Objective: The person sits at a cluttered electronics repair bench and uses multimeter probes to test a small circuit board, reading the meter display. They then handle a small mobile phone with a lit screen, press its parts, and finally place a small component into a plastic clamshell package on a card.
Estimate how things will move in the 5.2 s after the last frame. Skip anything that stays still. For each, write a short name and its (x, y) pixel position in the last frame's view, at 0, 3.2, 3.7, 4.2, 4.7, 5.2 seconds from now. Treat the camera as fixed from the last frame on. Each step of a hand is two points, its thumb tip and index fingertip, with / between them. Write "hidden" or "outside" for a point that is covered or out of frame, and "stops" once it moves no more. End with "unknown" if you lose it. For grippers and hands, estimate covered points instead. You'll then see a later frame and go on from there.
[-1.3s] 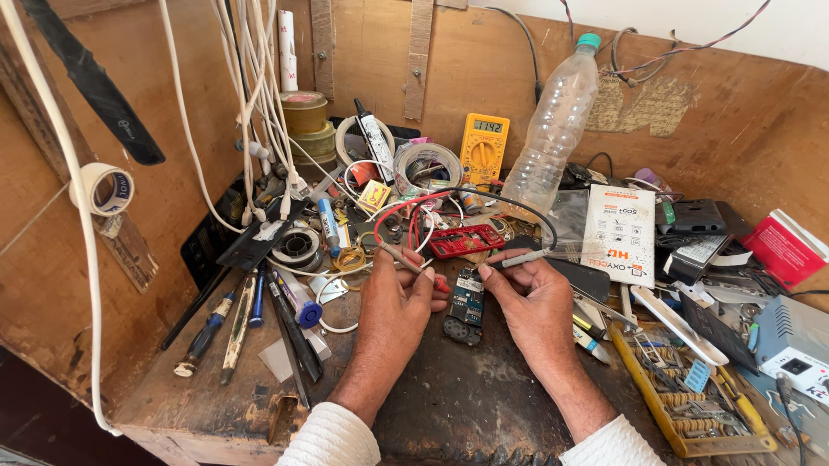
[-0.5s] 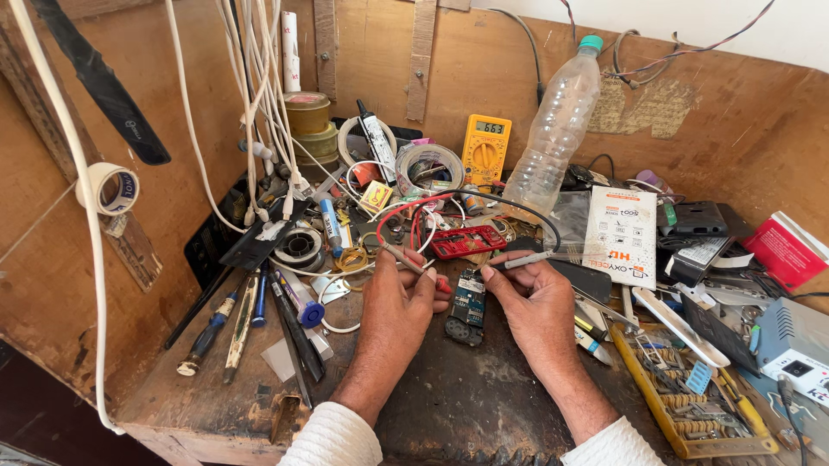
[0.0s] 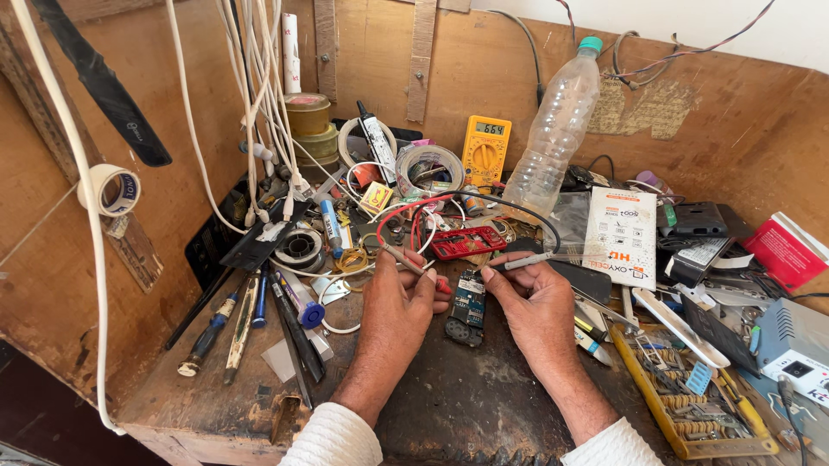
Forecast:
red-lead multimeter probe: (407, 263) hidden hidden hidden (376, 262) (376, 262)
black-lead multimeter probe: (522, 261) hidden hidden hidden (365, 256) (365, 256)
yellow and white battery package card: hidden hidden hidden hidden (647, 331) (497, 270)
clear plastic blister cover: hidden hidden hidden hidden (675, 370) (501, 281)
small black phone battery with label: hidden hidden hidden hidden (669, 355) (503, 280)

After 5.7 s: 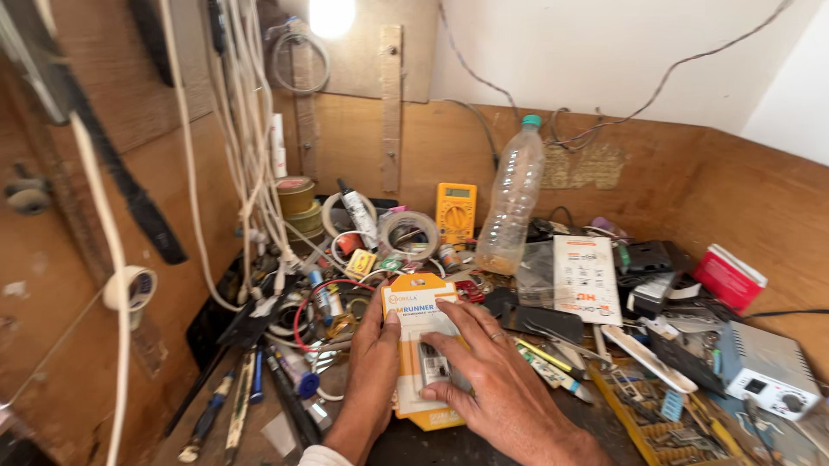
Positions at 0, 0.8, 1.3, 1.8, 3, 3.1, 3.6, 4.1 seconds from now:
yellow and white battery package card: (425, 352) (432, 361) (432, 373) (438, 364) (442, 344) (480, 335) (538, 323) (538, 323)
clear plastic blister cover: (430, 362) (438, 308) (453, 286) (509, 281) (548, 327) (548, 327) hidden hidden
small black phone battery with label: (434, 361) (445, 311) (454, 297) (444, 311) (578, 283) (605, 280) (570, 300) (420, 303)
thin clear plastic sleeve: hidden hidden hidden (444, 311) (578, 283) (605, 280) (570, 300) (423, 307)
left hand: (393, 312)/(387, 282) (409, 320)/(410, 291) (415, 326)/(417, 298) (410, 326)/(398, 290) (409, 312)/(398, 282) (438, 311)/(414, 280) (485, 302)/(478, 289) (410, 312)/(403, 284)
right hand: (429, 392)/(433, 339) (432, 336)/(448, 268) (447, 317)/(463, 270) (538, 270)/(533, 277) (588, 276)/(590, 271) (618, 275)/(616, 273) (573, 305)/(575, 286) (444, 319)/(436, 295)

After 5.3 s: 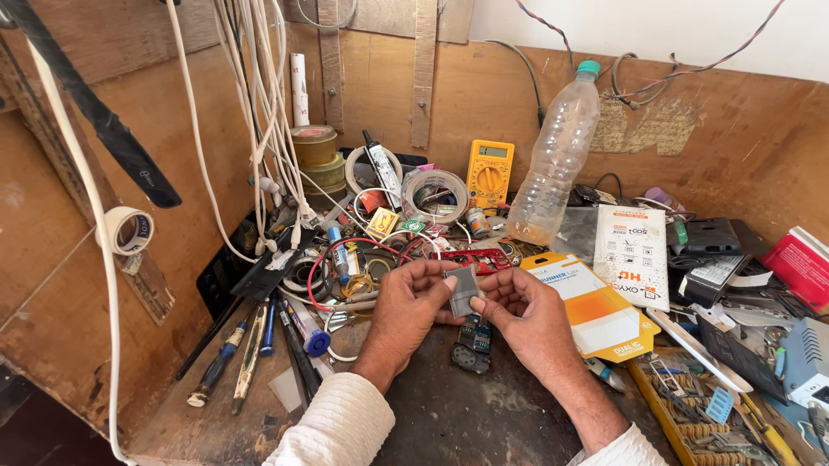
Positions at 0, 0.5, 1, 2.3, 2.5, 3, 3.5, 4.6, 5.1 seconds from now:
small black phone battery with label: (462, 290) (465, 295) (458, 287) (466, 278) (474, 276) (491, 288) (493, 295) (486, 316) (521, 340)
thin clear plastic sleeve: (462, 293) (467, 295) (460, 290) (474, 288) (479, 286) (491, 294) (500, 295) (616, 307) (605, 301)
left hand: (452, 279)/(459, 270) (459, 280)/(461, 274) (446, 274)/(447, 271) (469, 304)/(462, 252) (470, 309)/(471, 269) (472, 305)/(480, 280) (478, 310)/(483, 285) (478, 318)/(492, 297) (503, 343)/(501, 289)
right hand: (475, 304)/(481, 290) (479, 304)/(487, 302) (476, 307)/(487, 295) (481, 268)/(486, 263) (494, 259)/(492, 265) (509, 268)/(509, 267) (519, 274)/(519, 283) (639, 281)/(673, 258) (526, 358)/(527, 342)

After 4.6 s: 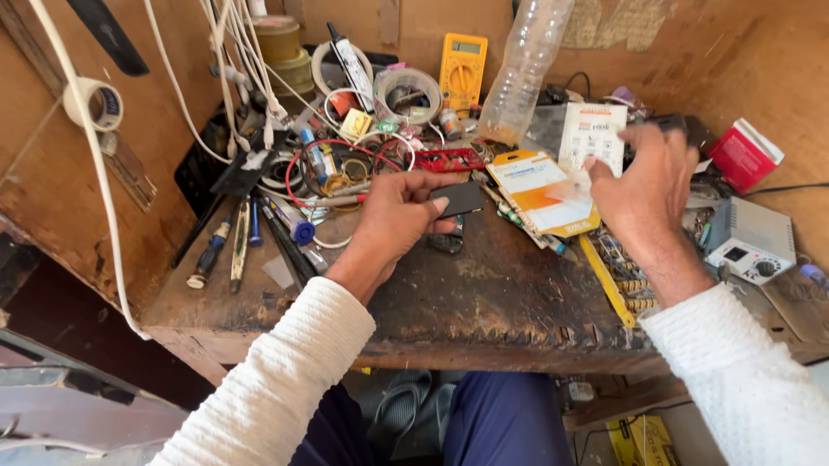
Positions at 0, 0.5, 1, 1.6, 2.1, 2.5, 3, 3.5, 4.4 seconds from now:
small phone circuit board with screen: (448, 233) (448, 233) (448, 233) (448, 233) (452, 221) (443, 223) (432, 249) (414, 273) (445, 187)
small black phone battery with label: (456, 199) (486, 215) (506, 215) (510, 217) (516, 209) stops
left hand: (448, 201)/(461, 183) (470, 216)/(469, 170) (433, 197)/(438, 185) (463, 212)/(427, 185) (464, 208)/(439, 194) (452, 206)/(432, 192) (433, 240)/(427, 221) (416, 267)/(423, 260) (427, 169)/(445, 166)
right hand: (590, 162)/(620, 137) (489, 231)/(491, 218) (505, 227)/(503, 212) (508, 229)/(508, 217) (513, 221)/(512, 212) (514, 218)/(513, 207) (516, 217)/(511, 211) (519, 214)/(513, 210) (518, 217)/(517, 203)

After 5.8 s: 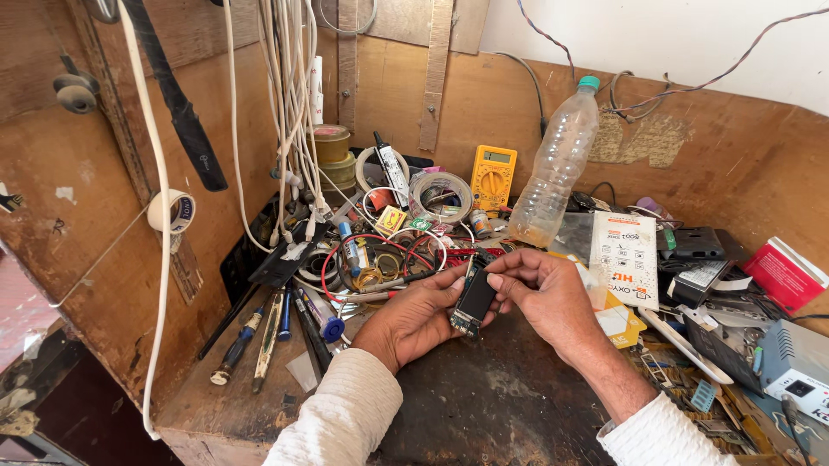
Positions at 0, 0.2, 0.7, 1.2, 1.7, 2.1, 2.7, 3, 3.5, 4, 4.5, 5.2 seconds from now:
small phone circuit board with screen: (469, 298) (468, 300) (470, 299) (469, 301) (469, 303) (469, 302) (470, 303) (470, 302) (471, 301) (474, 300) (480, 299) (485, 290)
left hand: (461, 280)/(479, 265) (462, 280)/(480, 267) (463, 277)/(484, 277) (466, 282)/(481, 274) (467, 284)/(480, 274) (468, 283)/(482, 275) (467, 281)/(480, 274) (467, 281)/(480, 275) (469, 283)/(481, 277) (472, 282)/(485, 279) (477, 287)/(483, 279) (492, 285)/(465, 265)
right hand: (494, 280)/(488, 272) (489, 288)/(487, 276) (487, 310)/(483, 281) (486, 316)/(482, 286) (485, 321)/(482, 283) (474, 346)/(480, 282) (473, 352)/(480, 281) (480, 334)/(481, 282) (487, 332)/(485, 284) (472, 352)/(484, 280) (479, 350)/(490, 282) (483, 345)/(497, 297)

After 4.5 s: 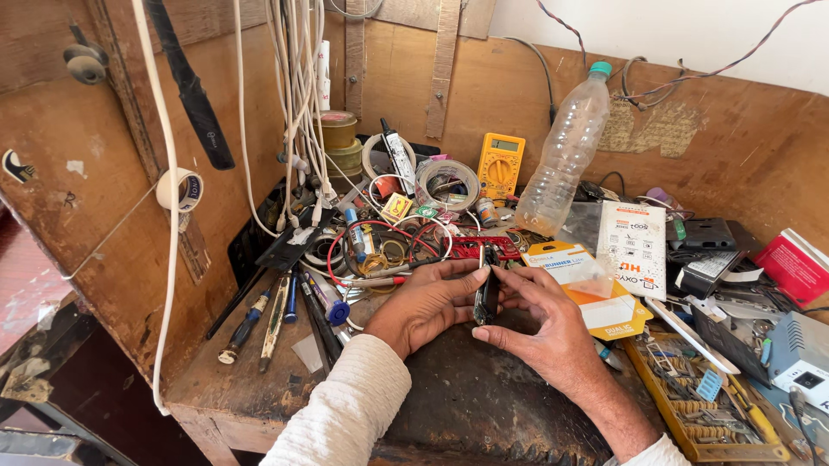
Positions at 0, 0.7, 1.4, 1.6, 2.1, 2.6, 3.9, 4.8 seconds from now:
small phone circuit board with screen: (482, 285) (488, 276) (515, 267) (518, 269) (510, 280) (508, 284) (476, 262) (481, 267)
left hand: (480, 273)/(486, 265) (494, 271)/(468, 252) (536, 271)/(494, 236) (539, 277)/(497, 242) (507, 291)/(502, 267) (507, 295)/(507, 269) (477, 274)/(476, 249) (481, 278)/(481, 254)
right hand: (480, 334)/(493, 267) (484, 329)/(499, 283) (527, 300)/(529, 288) (529, 300)/(525, 292) (521, 302)/(517, 288) (519, 303)/(516, 288) (497, 281)/(489, 270) (500, 284)/(493, 274)

